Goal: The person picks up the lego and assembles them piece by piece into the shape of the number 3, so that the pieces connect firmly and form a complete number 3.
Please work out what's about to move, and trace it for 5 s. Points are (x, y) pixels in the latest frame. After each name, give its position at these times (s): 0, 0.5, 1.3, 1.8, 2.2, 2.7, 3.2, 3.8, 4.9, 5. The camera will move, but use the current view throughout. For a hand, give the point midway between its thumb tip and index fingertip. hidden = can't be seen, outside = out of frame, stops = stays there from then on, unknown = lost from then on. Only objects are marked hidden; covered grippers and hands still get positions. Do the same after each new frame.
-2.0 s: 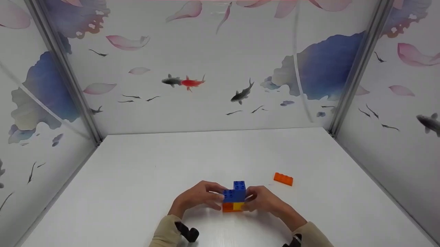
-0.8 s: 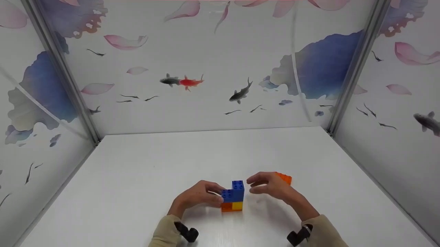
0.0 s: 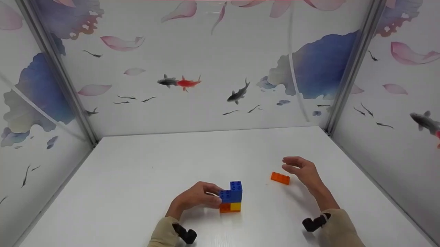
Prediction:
flat orange lego plate: (280, 178) (280, 178) (280, 178) (278, 174) (271, 168) (259, 165) (244, 164) (234, 173) (229, 183) (229, 183)
right hand: (285, 162) (288, 173) (288, 179) (287, 175) (279, 169) (269, 167) (255, 166) (244, 174) (238, 185) (239, 185)

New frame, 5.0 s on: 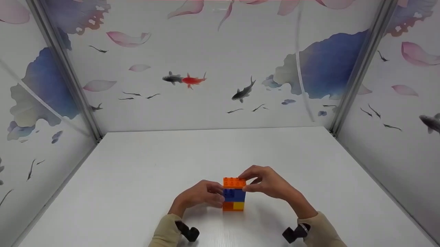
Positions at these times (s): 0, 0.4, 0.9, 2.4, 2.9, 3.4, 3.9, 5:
flat orange lego plate: (234, 183) (234, 182) (234, 183) (235, 177) (232, 164) (231, 155) (237, 148) (233, 157)
blue, yellow and orange lego assembly: (234, 198) (234, 198) (234, 199) (235, 196) (235, 184) (236, 175) (240, 166) (238, 174)
left hand: (229, 196) (230, 195) (229, 197) (231, 190) (230, 180) (229, 170) (234, 171) (232, 178)
right hand: (243, 184) (243, 183) (243, 184) (244, 179) (244, 172) (244, 172) (248, 166) (245, 179)

